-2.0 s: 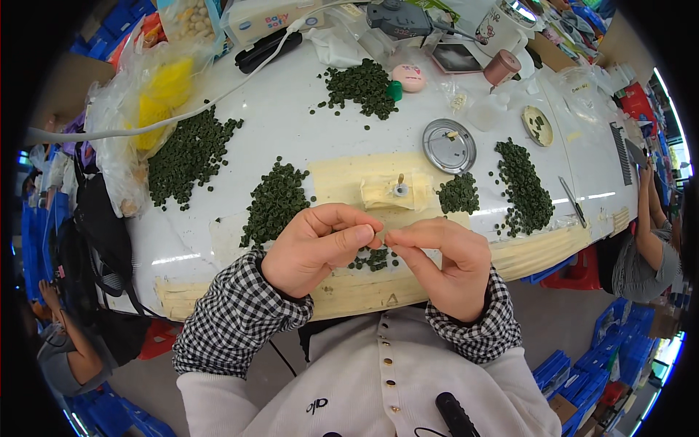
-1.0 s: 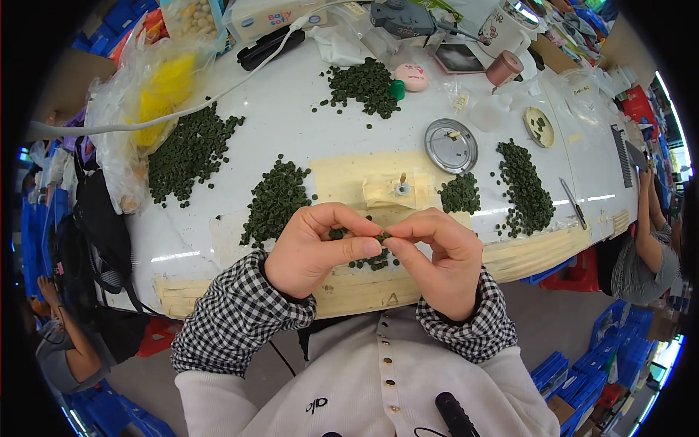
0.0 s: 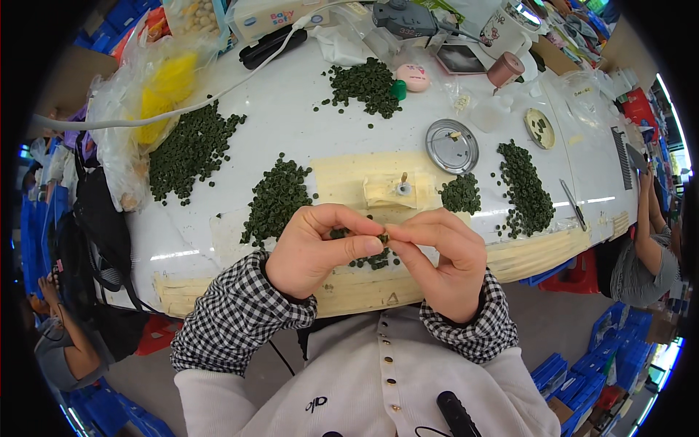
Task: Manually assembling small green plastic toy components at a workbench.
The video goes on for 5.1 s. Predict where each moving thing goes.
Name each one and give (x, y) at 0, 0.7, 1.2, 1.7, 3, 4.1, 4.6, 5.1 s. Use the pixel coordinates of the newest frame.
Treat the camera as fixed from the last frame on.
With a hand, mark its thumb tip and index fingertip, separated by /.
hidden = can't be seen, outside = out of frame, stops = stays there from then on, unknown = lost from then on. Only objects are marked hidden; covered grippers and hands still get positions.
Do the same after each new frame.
thin glue applicator needle: (404, 179) (404, 179) (404, 179) (404, 179) (417, 210) (412, 192) (410, 180) (410, 180)
small green plastic wheel assembly: (384, 236) (378, 221) (376, 223) (376, 224) (379, 225) (380, 228) (372, 218) (374, 223)
left hand: (372, 246)/(375, 229) (370, 232)/(373, 216) (364, 237)/(367, 218) (367, 237)/(369, 217) (370, 237)/(371, 221) (373, 241)/(374, 221) (364, 233)/(365, 213) (363, 236)/(367, 217)
right hand: (397, 244)/(393, 226) (393, 243)/(386, 217) (392, 248)/(384, 221) (395, 249)/(381, 225) (430, 202)/(444, 193) (419, 189)/(433, 184) (416, 221)/(412, 197) (394, 249)/(381, 217)

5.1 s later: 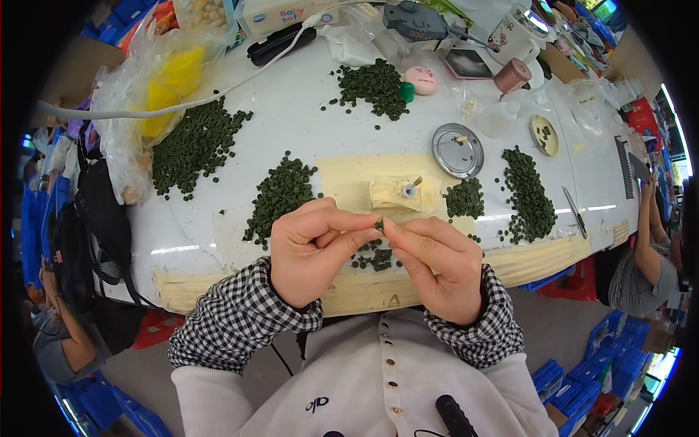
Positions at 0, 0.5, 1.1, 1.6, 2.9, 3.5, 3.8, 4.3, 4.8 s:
left hand: (367, 237)/(372, 218) (369, 240)/(377, 222) (371, 242)/(381, 223) (371, 244)/(378, 224) (348, 254)/(348, 242) (354, 236)/(375, 232) (361, 225)/(376, 231) (361, 222)/(383, 220) (366, 236)/(382, 226)
right hand: (398, 252)/(387, 219) (404, 252)/(389, 225) (407, 252)/(390, 230) (406, 253)/(393, 227) (461, 264)/(463, 241) (439, 257)/(444, 252) (430, 254)/(435, 245) (426, 255)/(432, 250) (402, 249)/(397, 231)

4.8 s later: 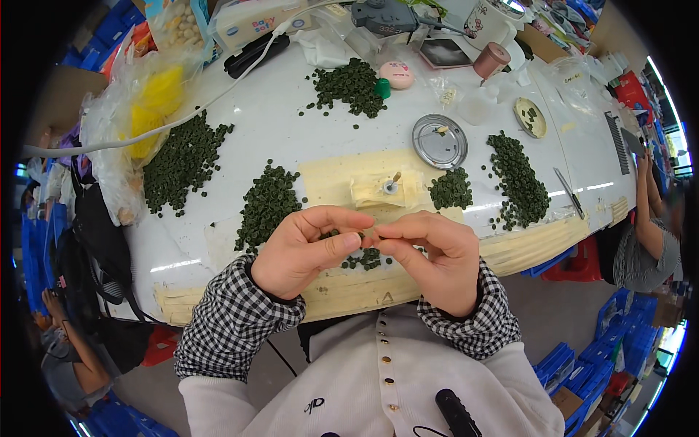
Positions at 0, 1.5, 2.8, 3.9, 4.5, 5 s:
thin glue applicator needle: (395, 178) (395, 178) (395, 178) (383, 233) (393, 211) (393, 178)
left hand: (350, 237)/(365, 225) (354, 245)/(358, 230) (355, 249)/(360, 231) (359, 250)/(362, 234) (358, 251)/(362, 233) (352, 243)/(355, 226)
right hand: (387, 247)/(379, 229) (379, 253)/(372, 231) (379, 259)/(371, 237) (391, 225)/(396, 213) (402, 202)/(411, 193) (401, 223)/(392, 197)

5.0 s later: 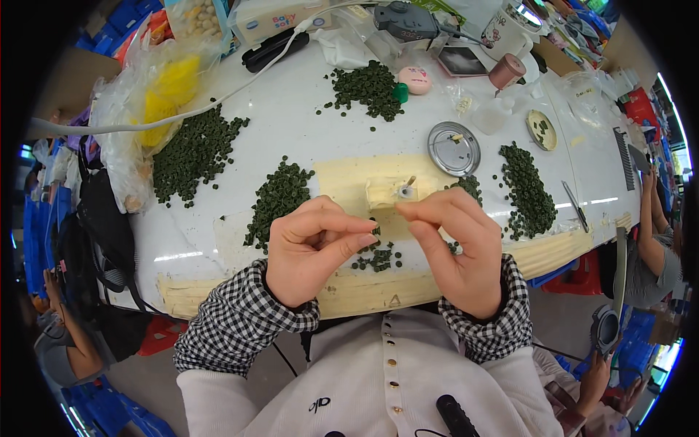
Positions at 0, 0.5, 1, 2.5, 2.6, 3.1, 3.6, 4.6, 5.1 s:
left hand: (366, 243)/(371, 227) (362, 240)/(366, 223) (360, 239)/(366, 224) (365, 243)/(371, 226) (364, 244)/(371, 227) (365, 246)/(371, 231) (349, 251)/(354, 239) (359, 250)/(351, 246) (358, 250)/(352, 245)
right hand: (416, 227)/(409, 201) (399, 257)/(379, 226) (395, 261)/(380, 227) (400, 261)/(385, 232) (400, 260)/(386, 233) (394, 264)/(384, 235) (416, 253)/(413, 228) (455, 90)/(458, 49) (415, 37)/(428, 18)

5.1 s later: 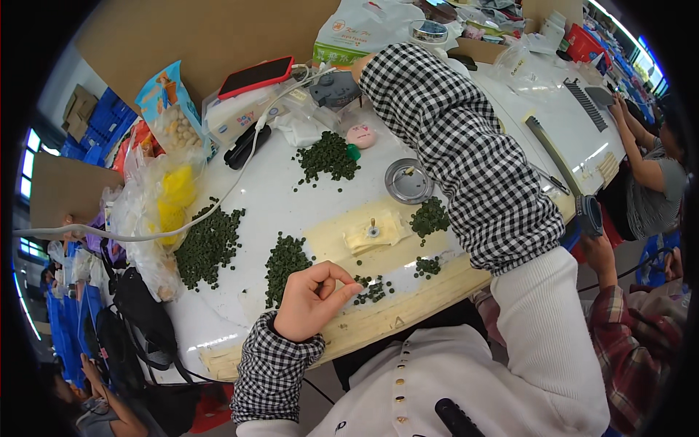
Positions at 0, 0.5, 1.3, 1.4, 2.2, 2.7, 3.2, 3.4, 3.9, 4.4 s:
gray model tank turret: (335, 88) (320, 76) (551, 166) (545, 175) (540, 175) stops
small green plastic wheel piece: hidden hidden hidden hidden hidden hidden (380, 277) (381, 277) (365, 278) (360, 280)
left hand: (354, 289)/(348, 287) (350, 284)/(345, 282) (334, 273)/(340, 267) (331, 269)/(339, 259) (339, 268)/(357, 271) (342, 276)/(355, 272) (344, 282)/(353, 272) (345, 284)/(355, 272) (350, 287)/(353, 275) (353, 288)/(353, 279)
right hand: (352, 95)/(358, 72) (351, 73)/(353, 65) (569, 193)/(573, 190) (564, 199)/(568, 195) (449, 262)/(445, 258) (438, 255)/(432, 247) (388, 277)/(370, 269) (389, 276)/(370, 270) (379, 287)/(370, 273) (373, 288)/(362, 274)

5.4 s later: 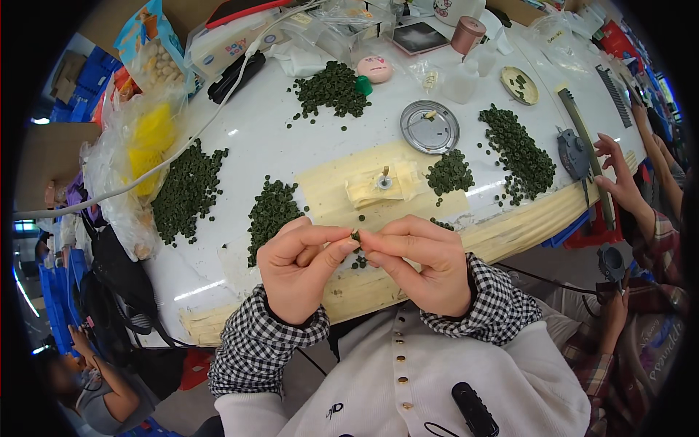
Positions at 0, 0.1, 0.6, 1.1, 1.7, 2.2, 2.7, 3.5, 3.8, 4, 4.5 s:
thin glue applicator needle: (386, 173) (386, 173) (386, 173) (386, 173) (383, 175) (383, 220) (371, 230) (382, 173) stops
right hand: (377, 256)/(363, 233) (379, 254)/(365, 230) (381, 256)/(366, 234) (386, 252)/(371, 232) (391, 177)/(396, 166) (397, 207)/(405, 195) (379, 225)/(385, 211) (397, 186)/(394, 169) (385, 253)/(364, 223) (381, 257)/(361, 228) unknown

